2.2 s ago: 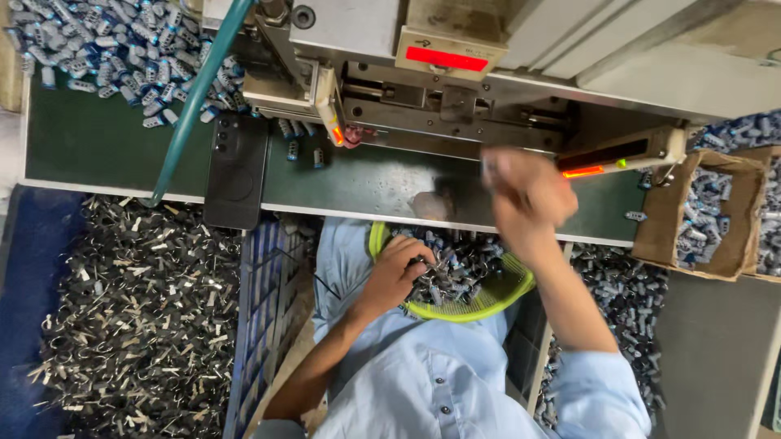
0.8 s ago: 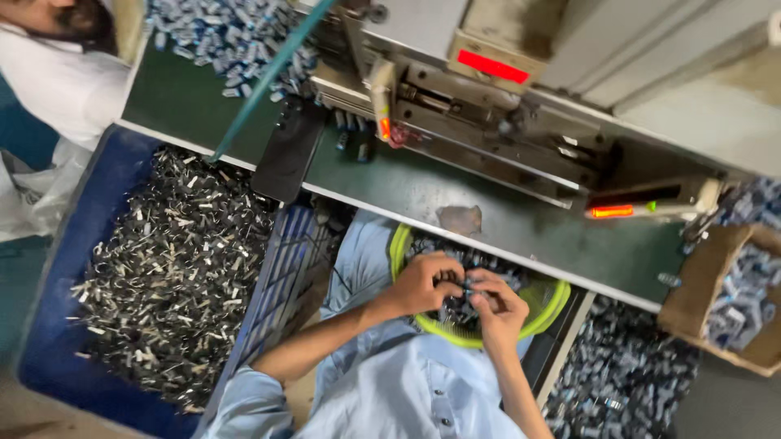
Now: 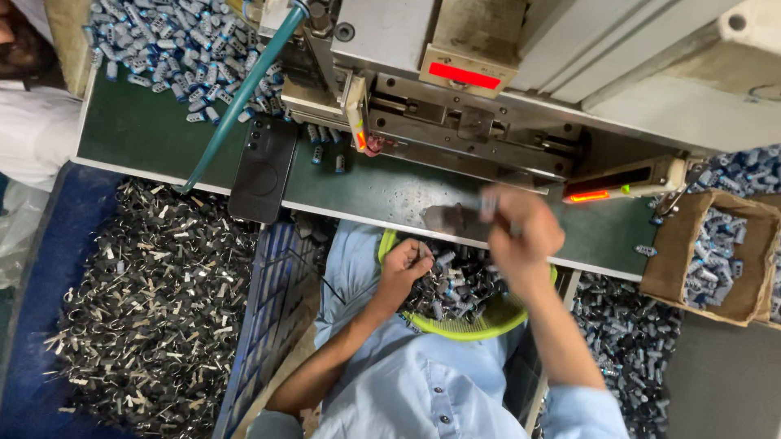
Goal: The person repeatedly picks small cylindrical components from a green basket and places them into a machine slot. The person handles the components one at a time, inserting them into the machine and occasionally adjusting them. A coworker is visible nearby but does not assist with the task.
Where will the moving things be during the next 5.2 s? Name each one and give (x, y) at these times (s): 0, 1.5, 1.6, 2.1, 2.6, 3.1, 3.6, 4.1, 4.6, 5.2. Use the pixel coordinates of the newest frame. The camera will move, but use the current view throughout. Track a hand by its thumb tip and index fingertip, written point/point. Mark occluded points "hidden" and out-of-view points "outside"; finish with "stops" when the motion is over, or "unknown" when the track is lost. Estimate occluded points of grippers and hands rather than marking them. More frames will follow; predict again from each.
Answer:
small blue-grey cylindrical component: (488, 207) (470, 124) (470, 124) hidden hidden hidden hidden hidden hidden hidden
small blue-grey cylindrical component: hidden hidden (449, 274) (478, 255) (484, 113) (476, 121) (476, 121) hidden hidden hidden
small blue-grey cylindrical component: hidden hidden hidden hidden hidden hidden hidden (449, 272) (491, 239) (494, 111)
left hand: (437, 257)/(435, 252) (435, 276)/(431, 263) (436, 281)/(433, 268) (431, 279)/(432, 258) (408, 287)/(430, 271) (410, 281)/(429, 266) (431, 281)/(433, 257) (435, 280)/(438, 269) (422, 282)/(422, 270) (429, 289)/(422, 275)
right hand: (502, 210)/(504, 205) (446, 277)/(448, 267) (447, 277)/(455, 263) (479, 255)/(484, 254) (497, 120)/(491, 109) (459, 259)/(449, 258) (459, 290)/(444, 270) (456, 276)/(461, 267) (496, 239)/(503, 238) (506, 117)/(503, 110)

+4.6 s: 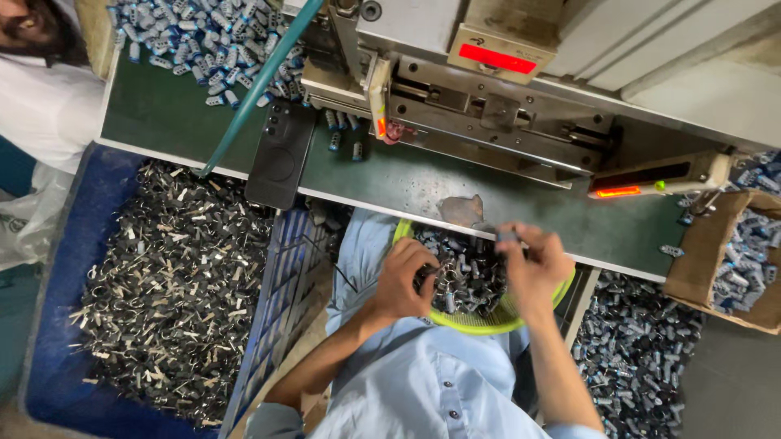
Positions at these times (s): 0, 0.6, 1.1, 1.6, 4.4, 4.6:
small blue-grey cylindrical component: (506, 237) (516, 103) (502, 106) (502, 106) hidden hidden
right hand: (511, 236)/(519, 235) (528, 110)/(526, 103) (466, 250)/(457, 256) (462, 272)/(465, 264) unknown

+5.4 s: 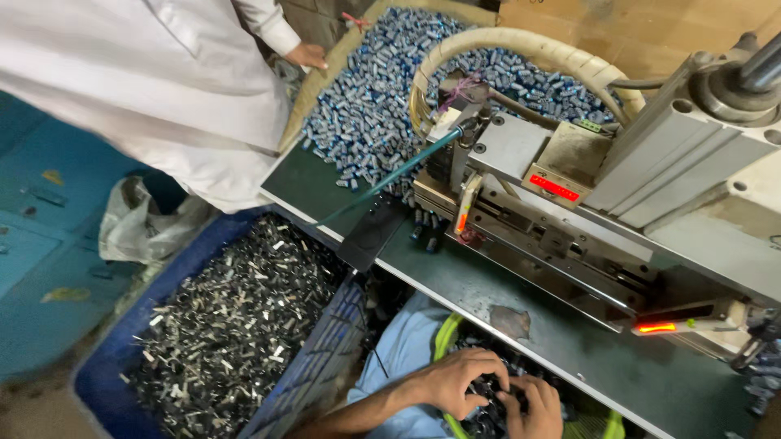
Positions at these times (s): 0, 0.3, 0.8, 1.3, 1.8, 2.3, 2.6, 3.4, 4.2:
small blue-grey cylindrical component: hidden hidden (508, 397) (506, 412) (491, 393) (569, 328) (562, 264) (549, 262) hidden
left hand: (480, 403)/(497, 385) (473, 422)/(491, 379) (499, 409)/(502, 383) (499, 405)/(495, 390) (480, 400)/(484, 385) (468, 388)/(468, 378) (471, 382)/(472, 368) (475, 390)/(480, 380) (487, 393)/(482, 383)
right hand: (496, 386)/(506, 372) (499, 368)/(510, 351) (500, 377)/(514, 367) (509, 409)/(517, 402) (510, 398)/(510, 389) (564, 321)/(592, 310) (580, 266)/(574, 256) (496, 401)/(497, 389) (522, 394)/(527, 391)

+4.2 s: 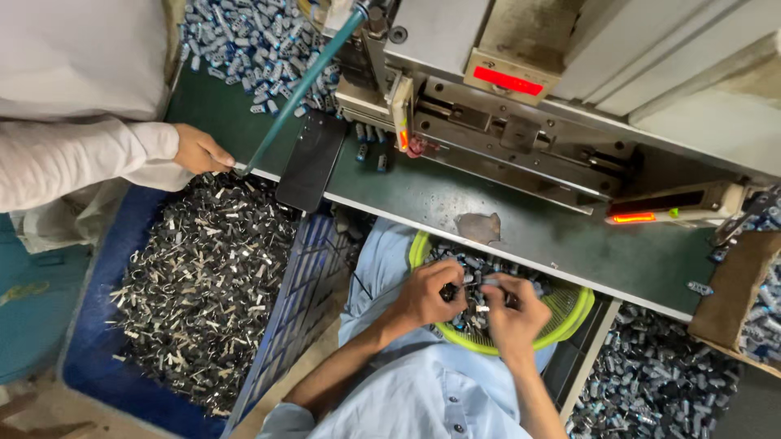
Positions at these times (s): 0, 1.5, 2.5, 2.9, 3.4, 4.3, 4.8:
small blue-grey cylindrical component: (487, 282) (465, 271) (530, 131) (525, 132) (525, 132) hidden hidden
left hand: (463, 290)/(456, 283) (460, 273)/(456, 266) (452, 282)/(447, 286) (459, 304)/(460, 287) (454, 290)/(459, 280) (452, 278)/(448, 263) (447, 292)/(446, 276)
right hand: (497, 282)/(500, 279) (469, 268)/(469, 260) (546, 157)/(546, 147) (539, 189)/(524, 175) (464, 303)/(478, 287) (472, 300)/(486, 281) (467, 284)/(473, 270)

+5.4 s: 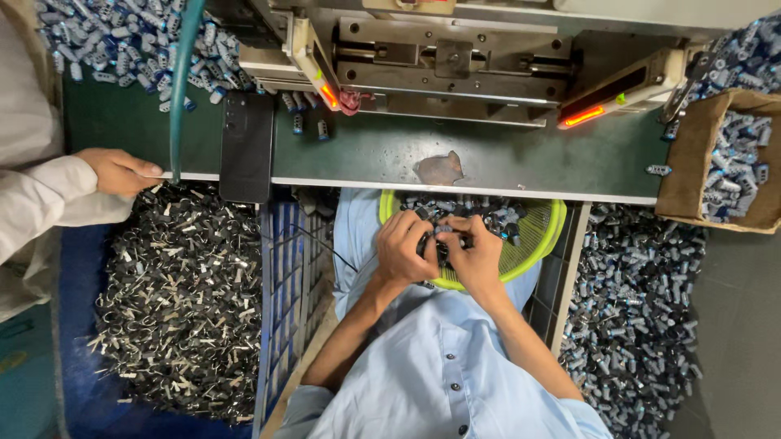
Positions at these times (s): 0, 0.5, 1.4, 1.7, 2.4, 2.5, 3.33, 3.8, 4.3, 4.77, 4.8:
small blue-grey cylindrical component: (444, 228) (487, 175) (455, 48) (455, 48) hidden hidden hidden hidden hidden hidden hidden
small blue-grey cylindrical component: hidden hidden hidden hidden hidden hidden (446, 212) (466, 66) (442, 25) hidden hidden
left hand: (430, 236)/(428, 232) (424, 228)/(419, 223) (414, 223)/(415, 218) (418, 217)/(418, 211) (439, 225)/(435, 220) (439, 223)/(436, 216) (446, 229)/(439, 204) (446, 224)/(444, 215) (445, 227)/(446, 215) (435, 269)/(439, 253) (428, 297)/(433, 280)
right hand: (445, 230)/(453, 225) (491, 174)/(503, 167) (444, 225)/(438, 214) (444, 248)/(446, 230) (439, 215)/(434, 196) (437, 214)/(434, 193) (448, 193)/(449, 183) (479, 62)/(480, 51) (465, 31)/(455, 17) (457, 190)/(452, 184) (456, 200)/(451, 194)

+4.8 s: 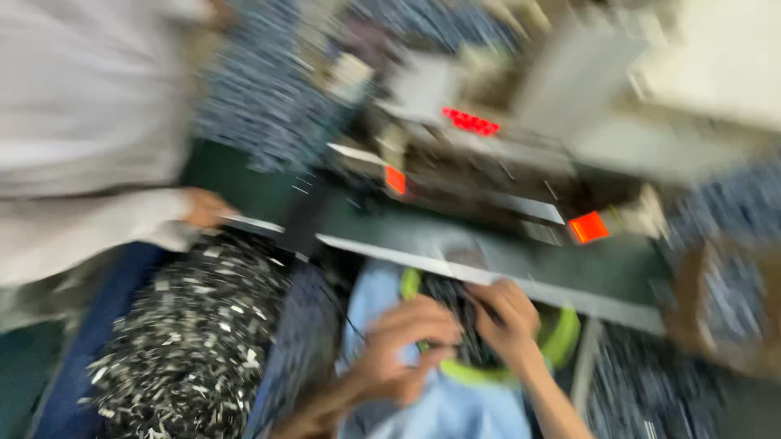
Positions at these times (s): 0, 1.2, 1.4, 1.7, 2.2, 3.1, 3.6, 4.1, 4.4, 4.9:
left hand: (446, 367)/(453, 350) (498, 223)/(476, 158) (495, 224)/(475, 162) (501, 225)/(478, 166) (453, 353)/(457, 328) (441, 333)/(434, 322) (432, 328)/(435, 322) (450, 338)/(455, 322) (466, 354)/(464, 315) (450, 332)/(450, 313)
right hand: (477, 297)/(474, 289) (473, 212)/(511, 164) (474, 215)/(513, 168) (475, 223)/(504, 166) (459, 340)/(464, 316) (450, 340)/(448, 321) (454, 352)/(465, 329) (472, 349)/(471, 333) (472, 328)/(475, 315) (471, 338)/(467, 328)

